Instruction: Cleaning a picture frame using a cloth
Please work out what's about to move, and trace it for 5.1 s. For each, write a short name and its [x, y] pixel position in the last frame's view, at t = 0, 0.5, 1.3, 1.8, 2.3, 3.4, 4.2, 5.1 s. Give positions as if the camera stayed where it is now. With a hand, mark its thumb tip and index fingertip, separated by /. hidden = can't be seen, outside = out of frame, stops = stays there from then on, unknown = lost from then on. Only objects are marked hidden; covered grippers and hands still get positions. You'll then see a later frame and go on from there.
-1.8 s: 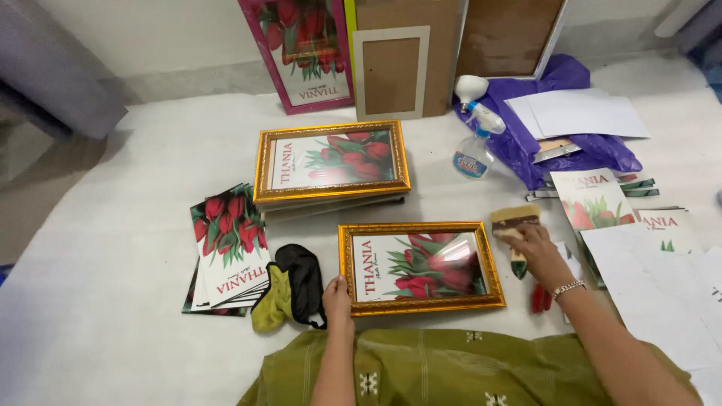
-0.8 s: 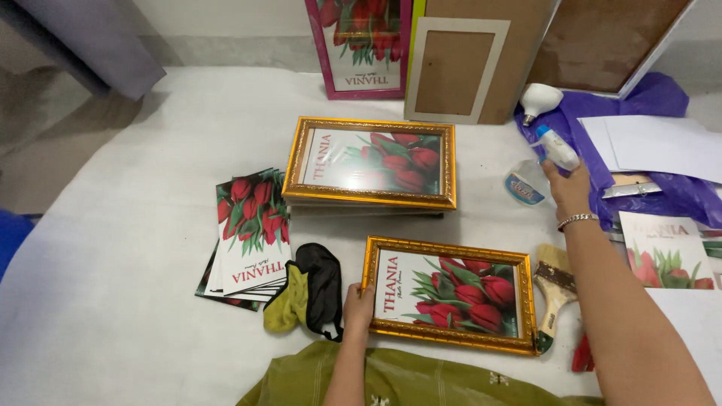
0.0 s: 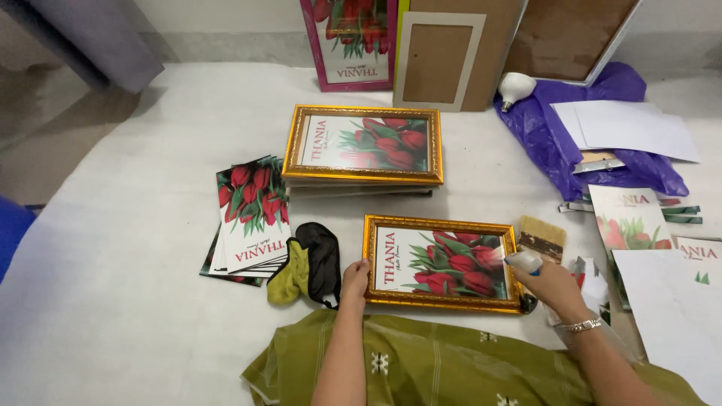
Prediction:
clear spray bottle: [558, 302] [511, 313] [492, 146] stops
green and black cloth: [306, 267] [306, 267] [306, 267] [306, 267] [289, 263] [420, 239] [504, 256] [453, 245]
right hand: [506, 273]/[531, 279] [467, 275]/[479, 273] [493, 125]/[513, 114] [343, 249]/[335, 244] [303, 265]/[293, 249] [381, 240]/[383, 231] [464, 252]/[479, 255] [426, 249]/[434, 238]

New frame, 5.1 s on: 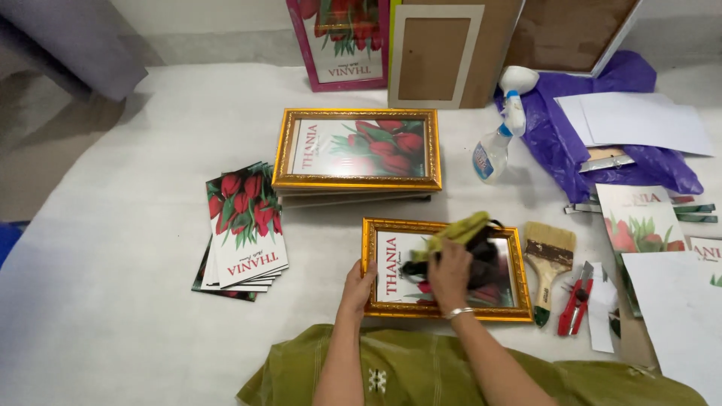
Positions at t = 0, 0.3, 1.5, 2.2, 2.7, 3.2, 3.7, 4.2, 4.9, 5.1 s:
green and black cloth: [457, 248] [422, 243] [470, 255] [498, 268] [467, 265] [409, 275] [402, 267] [499, 258] [402, 252] [486, 253]
right hand: [430, 253]/[438, 242] [406, 264]/[412, 248] [458, 277]/[463, 261] [506, 290]/[496, 273] [474, 293]/[470, 276] [425, 306]/[419, 288] [399, 301]/[397, 267] [484, 267]/[499, 252] [392, 257]/[392, 242] [480, 254]/[488, 245]

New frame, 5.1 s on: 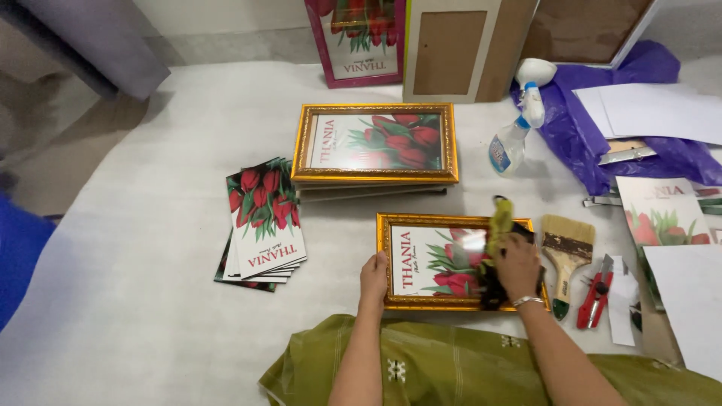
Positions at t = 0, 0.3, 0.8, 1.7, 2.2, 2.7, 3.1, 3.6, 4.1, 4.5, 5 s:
green and black cloth: [502, 248] [480, 244] [482, 246] [466, 245] [440, 243] [505, 261] [439, 256] [522, 282] [408, 275] [529, 276] [521, 269]
right hand: [496, 249]/[504, 240] [457, 243]/[469, 234] [472, 245]/[481, 235] [456, 246]/[462, 234] [426, 243]/[434, 228] [494, 272]/[503, 258] [429, 280]/[429, 254] [524, 287]/[520, 282] [411, 297]/[404, 288] [526, 281]/[526, 274] [514, 272]/[518, 262]

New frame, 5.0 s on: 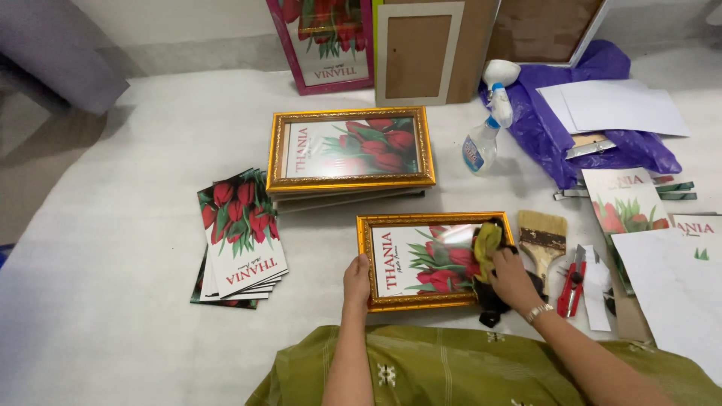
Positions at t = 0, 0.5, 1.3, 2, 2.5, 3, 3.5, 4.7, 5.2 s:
green and black cloth: [496, 266] [483, 251] [431, 279] [419, 277] [406, 279] [403, 258] [394, 244] [478, 263] [398, 283]
right hand: [491, 269]/[493, 259] [472, 241]/[475, 231] [427, 291]/[422, 287] [418, 283]/[409, 274] [399, 295]/[395, 288] [385, 260]/[382, 255] [377, 235]/[376, 228] [463, 259]/[467, 252] [381, 293]/[376, 281]

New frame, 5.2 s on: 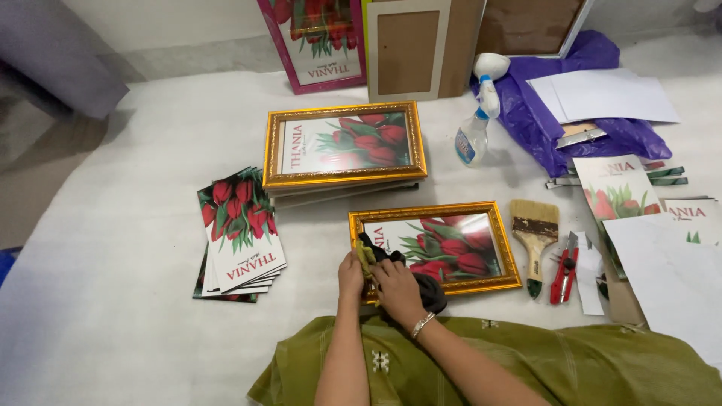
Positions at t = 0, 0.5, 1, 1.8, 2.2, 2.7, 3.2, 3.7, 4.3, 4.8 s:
green and black cloth: [393, 273] [488, 266] [433, 274] [490, 241] [484, 242] [454, 250] [425, 262] [405, 265] [397, 265] [398, 274]
right hand: [377, 283]/[372, 272] [474, 269]/[472, 264] [423, 281]/[420, 276] [477, 239]/[477, 228] [470, 229]/[471, 220] [439, 248]/[440, 242] [411, 269]/[410, 262] [397, 275]/[392, 268] [379, 273]/[379, 267] [384, 288]/[380, 282]

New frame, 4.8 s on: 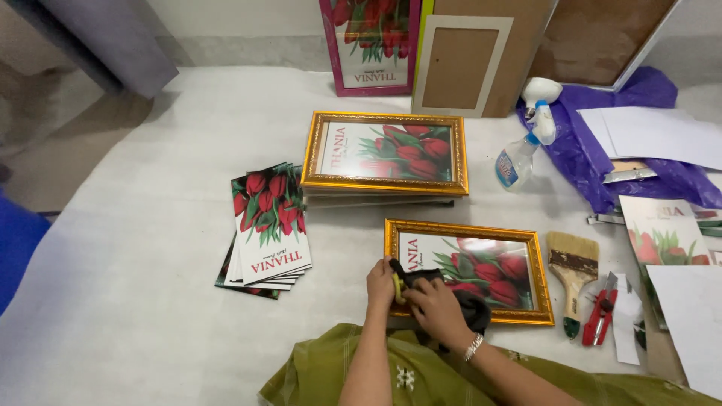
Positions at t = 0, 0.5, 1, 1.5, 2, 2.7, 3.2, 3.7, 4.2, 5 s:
green and black cloth: [429, 293] [430, 259] [504, 273] [492, 282] [429, 286] [452, 292] [518, 305] [435, 295] [524, 300] [506, 297]
right hand: [412, 306]/[409, 298] [411, 244]/[409, 236] [488, 254]/[495, 247] [477, 275]/[478, 266] [410, 284]/[407, 279] [440, 298]/[435, 292] [514, 304]/[507, 297] [413, 299]/[408, 292] [514, 300]/[516, 294] [491, 310]/[483, 286]

